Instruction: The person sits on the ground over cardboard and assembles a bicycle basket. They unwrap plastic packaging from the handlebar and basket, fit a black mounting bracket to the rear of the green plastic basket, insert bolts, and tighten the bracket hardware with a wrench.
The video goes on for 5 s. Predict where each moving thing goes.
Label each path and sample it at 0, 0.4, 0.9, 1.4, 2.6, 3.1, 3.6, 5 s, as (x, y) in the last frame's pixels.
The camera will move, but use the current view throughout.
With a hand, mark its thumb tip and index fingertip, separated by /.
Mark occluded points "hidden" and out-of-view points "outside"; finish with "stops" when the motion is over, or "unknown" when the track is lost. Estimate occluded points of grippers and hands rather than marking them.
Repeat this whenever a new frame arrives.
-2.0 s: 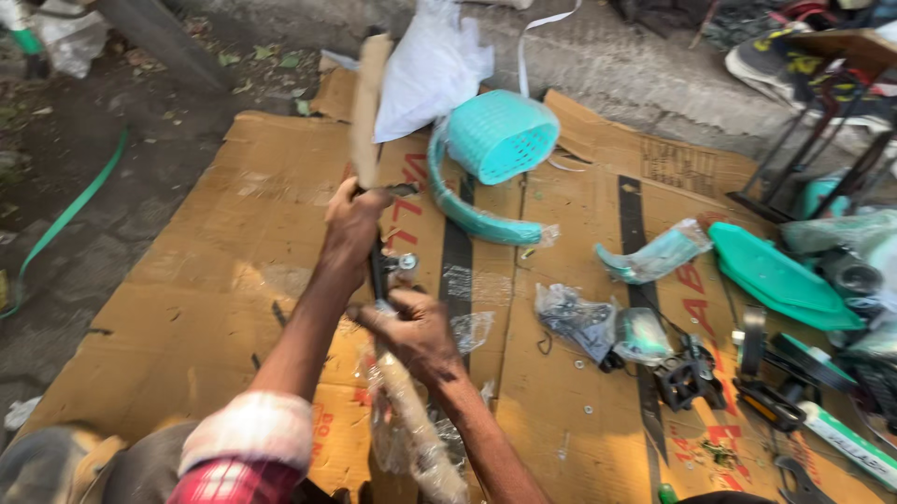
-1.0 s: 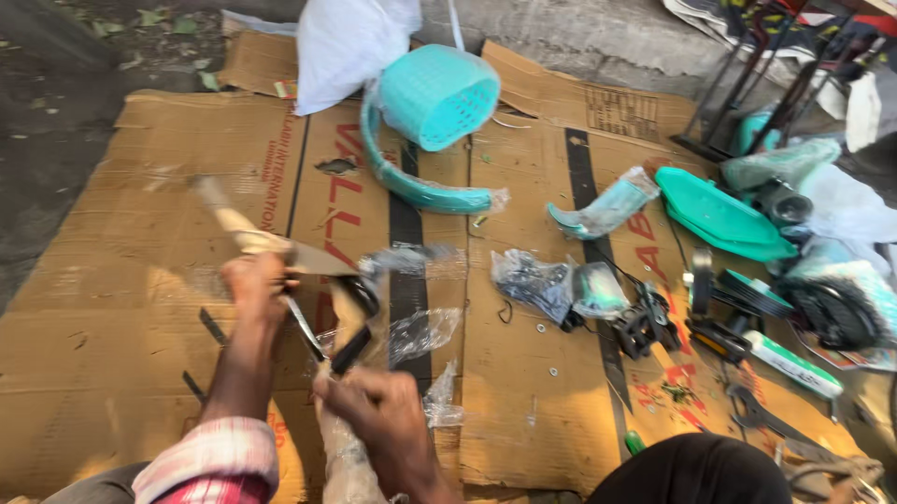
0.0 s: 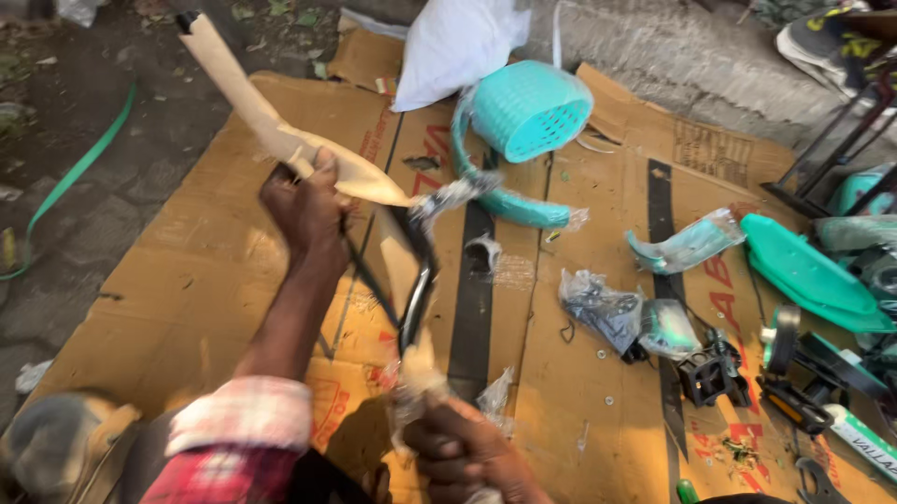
black bicycle handlebar: (409, 252) (348, 212) (411, 190) (429, 188) (445, 246) (402, 185) (469, 169) (442, 181)
long brown paper wrapping: (294, 143) (232, 114) (329, 82) (324, 42) (694, 108) (527, 389) stops
plastic-covered paper sleeve: (421, 392) (442, 379) (500, 343) stops
crumpled clear plastic bag: (406, 420) (429, 401) stops
clear plastic film strip: (451, 196) (366, 154) (472, 157) (491, 199) (448, 308) (446, 228) (498, 215) (588, 249)
left hand: (328, 149)/(330, 162) (257, 111)/(253, 116) (276, 75)/(310, 107) (319, 59)/(333, 104) (498, 206)/(486, 178) (401, 79)/(396, 131) (362, 62)/(405, 124) (278, 27)/(316, 82)
right hand: (422, 413)/(441, 399) (490, 395)/(534, 369) (517, 223)/(603, 150) (562, 168)/(562, 165) (800, 91)/(741, 83) (546, 336)/(600, 255) (501, 202)/(527, 168) (628, 309)/(596, 282)

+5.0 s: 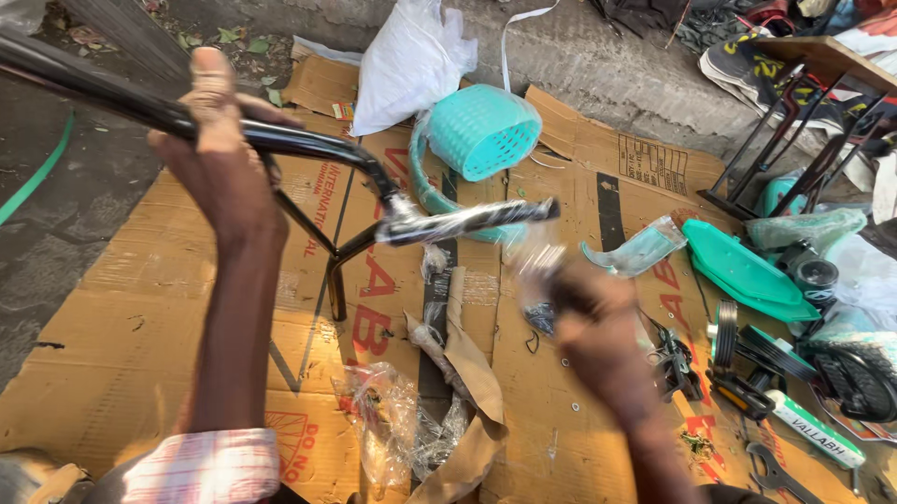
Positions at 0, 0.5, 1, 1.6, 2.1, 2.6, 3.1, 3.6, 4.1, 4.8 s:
black bicycle handlebar: (385, 203) (381, 217) (394, 237) (407, 243) (401, 247) (412, 182) (399, 208) (415, 185) (385, 271) (442, 314)
long brown paper wrapping: (474, 392) (474, 392) (474, 392) (474, 392) (474, 392) (474, 392) (474, 392) (319, 424) (412, 448) (412, 448)
crumpled clear plastic bag: (385, 420) (385, 420) (385, 420) (385, 420) (385, 420) (385, 420) (385, 420) (315, 475) (334, 472) (354, 469)
clear plastic film strip: (533, 259) (566, 196) (492, 251) (465, 269) (436, 281) (379, 380) (448, 347) hidden hidden hidden
left hand: (204, 60)/(250, 111) (221, 68)/(231, 90) (265, 78)/(283, 121) (288, 83)/(311, 130) (274, 86)/(295, 138) (331, 79)/(336, 120) (259, 80)/(268, 94) (346, 94)/(344, 105) (509, 238)/(477, 217) (451, 216)/(431, 221)
right hand: (574, 314)/(542, 290) (586, 234)/(563, 191) (544, 189)/(547, 161) (486, 259)/(496, 249) (451, 294)/(444, 279) (410, 397)/(386, 390) (452, 353)/(458, 340) (373, 493)/(354, 447) (414, 293)/(408, 273) (415, 301)/(411, 286)

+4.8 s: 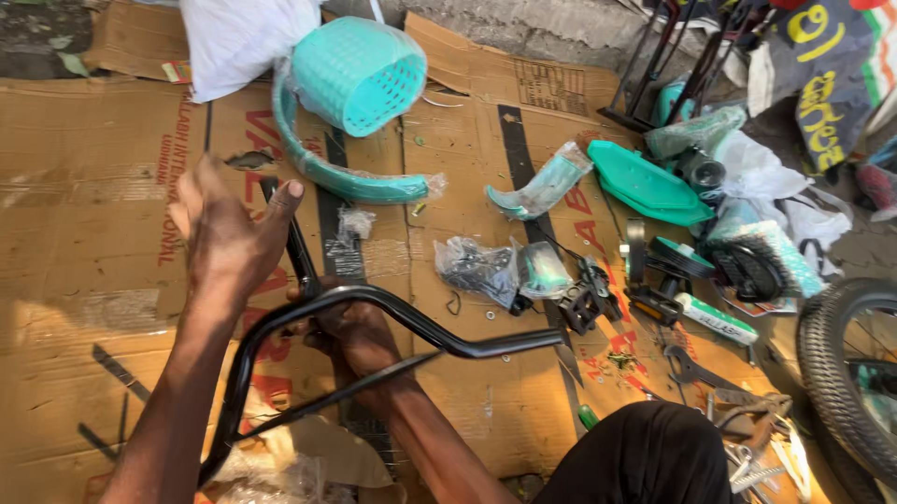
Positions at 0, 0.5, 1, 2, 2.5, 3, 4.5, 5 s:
black bicycle handlebar: (336, 297) (348, 343) (351, 356) (292, 317) (290, 351) (268, 319) (278, 331) (272, 329)
long silver bolt: hidden hidden hidden hidden (314, 290) (302, 307) (320, 325) (374, 332)
left hand: (322, 183)/(303, 192) (296, 195)/(315, 191) (307, 215)/(289, 211) (322, 163)/(335, 173) (327, 150)/(308, 215) (208, 153)/(226, 205) (251, 159)/(260, 213) (63, 176)/(158, 216)
right hand: (299, 291)/(294, 274) (314, 316)/(314, 321) (315, 328)/(323, 307) (391, 274)/(376, 280) (326, 265)/(305, 278) (309, 297)/(302, 285) (325, 290)/(303, 308) (420, 333)/(424, 327)

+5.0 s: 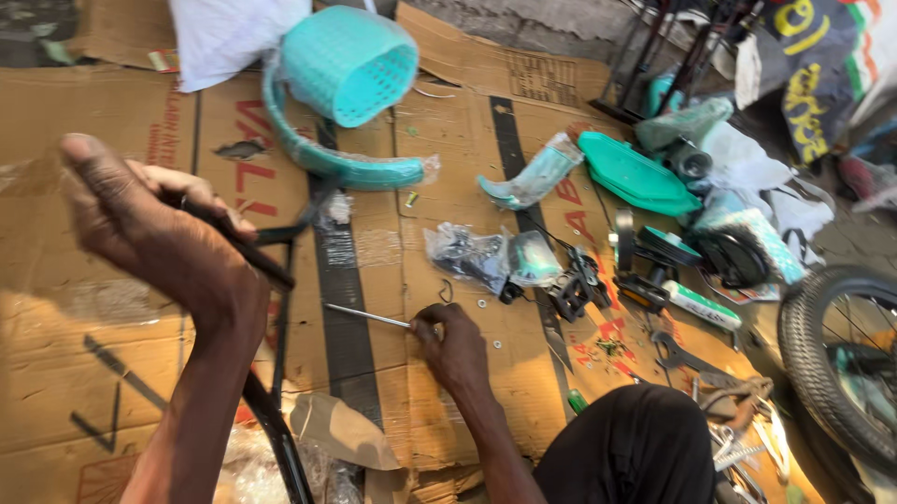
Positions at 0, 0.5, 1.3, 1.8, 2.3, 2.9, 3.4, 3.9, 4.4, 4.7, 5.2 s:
black bicycle handlebar: (273, 308) (276, 342) (302, 327) (308, 332) (303, 340) (310, 345) (314, 348) (299, 335) (289, 338) (294, 321) (297, 316)
long silver bolt: (371, 316) (387, 289) stops
black plastic collar ring: hidden (513, 291) (351, 165) (357, 165) (354, 165) (326, 175) (321, 178) (330, 174) (320, 174) (333, 171) (348, 171)
flat dark wrench: (694, 364) (694, 364) (694, 364) (694, 364) (694, 364) (691, 359) (688, 356) (663, 364) (704, 314) (604, 290) (442, 253)
left hand: (68, 154)/(160, 196) (238, 164)/(252, 187) (310, 159)/(325, 168) (315, 161)/(320, 156) (376, 192)/(334, 135) (335, 200)/(323, 189) (323, 195)/(319, 160) (340, 205)/(323, 169) (342, 225)/(320, 162) (349, 219)/(338, 163) (356, 230)/(337, 158)
right hand: (416, 318)/(420, 312) (504, 307)/(508, 296) (332, 177)/(349, 161) (325, 192)/(355, 157) (374, 183)/(358, 147) (645, 293)/(642, 277) (656, 346)/(674, 326) (646, 377)/(646, 340) (691, 309)/(689, 299) (659, 265)/(659, 271) (461, 245)/(465, 238)

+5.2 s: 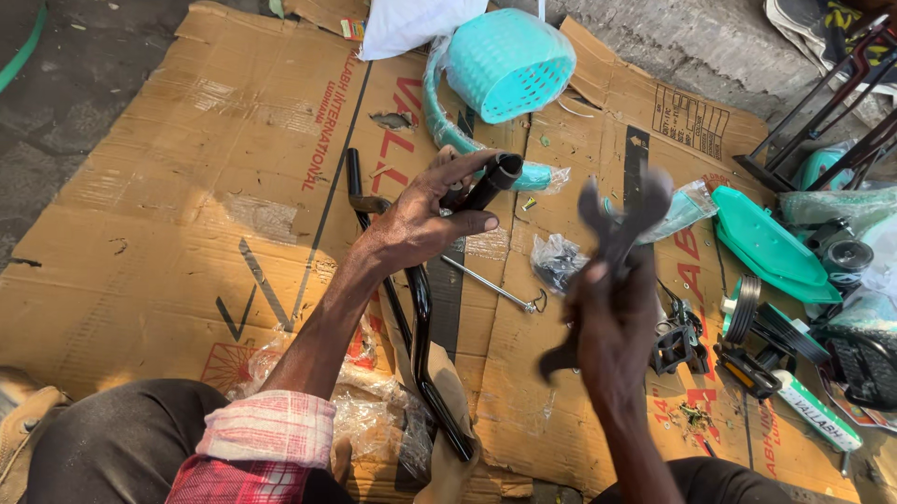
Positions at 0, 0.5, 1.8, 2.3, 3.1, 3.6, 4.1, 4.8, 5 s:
black bicycle handlebar: (418, 287) (416, 285) (411, 286) (338, 214) (404, 228) (449, 263) (446, 276) (449, 295) (442, 302)
long silver bolt: (488, 283) (488, 283) (488, 283) (476, 279) (572, 310) (503, 206) (476, 240) hidden hidden
black plastic collar ring: (505, 169) (491, 185) hidden hidden (388, 179) (444, 205) (462, 219) (466, 237) (457, 248)
flat dark wrench: (605, 273) (615, 226) (549, 336) (544, 381) stops
left hand: (495, 226)/(496, 154) (492, 229)/(497, 175) (494, 209)/(480, 185) (236, 45)/(315, 76) (323, 153)/(363, 152) (397, 181)/(434, 184) (423, 172)/(458, 187) (409, 171)/(442, 182) (394, 172)/(406, 163)
right hand: (592, 270)/(596, 264) (579, 227)/(580, 201) (539, 301)/(533, 311) (511, 296)/(518, 292) (726, 296)/(720, 284) (553, 146)/(555, 135) (477, 265)/(492, 244) (481, 282)/(460, 270) (468, 297)/(454, 281)

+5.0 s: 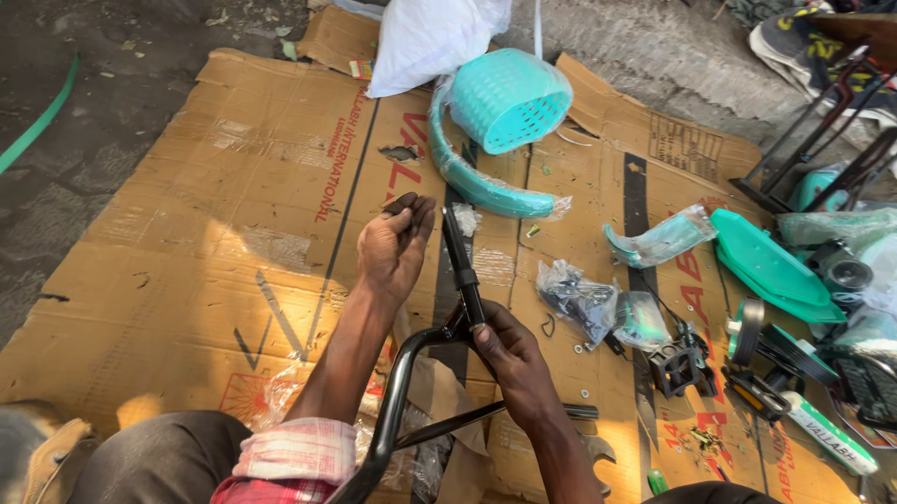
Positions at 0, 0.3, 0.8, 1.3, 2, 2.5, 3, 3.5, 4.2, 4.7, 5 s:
black bicycle handlebar: (451, 333) (448, 340) (443, 343) (436, 346) (448, 337) (449, 338) (450, 334) stops
black plastic collar ring: (465, 279) (459, 288) (444, 293) (434, 292) (440, 293) stops
small dark wedge nut: (406, 210) (428, 217) (417, 218) (400, 222) (395, 224) (396, 228) hidden hidden hidden (401, 229) (399, 233)
left hand: (402, 206)/(413, 197) (410, 206)/(429, 206) (399, 211)/(422, 203) (390, 220)/(408, 212) (384, 220)/(398, 215) (386, 222)/(400, 217) (389, 217)/(402, 222) (392, 214)/(404, 223) (383, 213)/(406, 222) (353, 212)/(409, 214) (365, 211)/(404, 216)
right hand: (477, 327)/(462, 311) (470, 338)/(459, 318) (459, 340)/(449, 319) (451, 342)/(457, 338) (470, 332)/(453, 350) (481, 332)/(458, 358) (441, 354)/(448, 359) (428, 358)/(446, 358) (434, 354)/(448, 360) (438, 350)/(450, 361) (442, 350)/(455, 359)

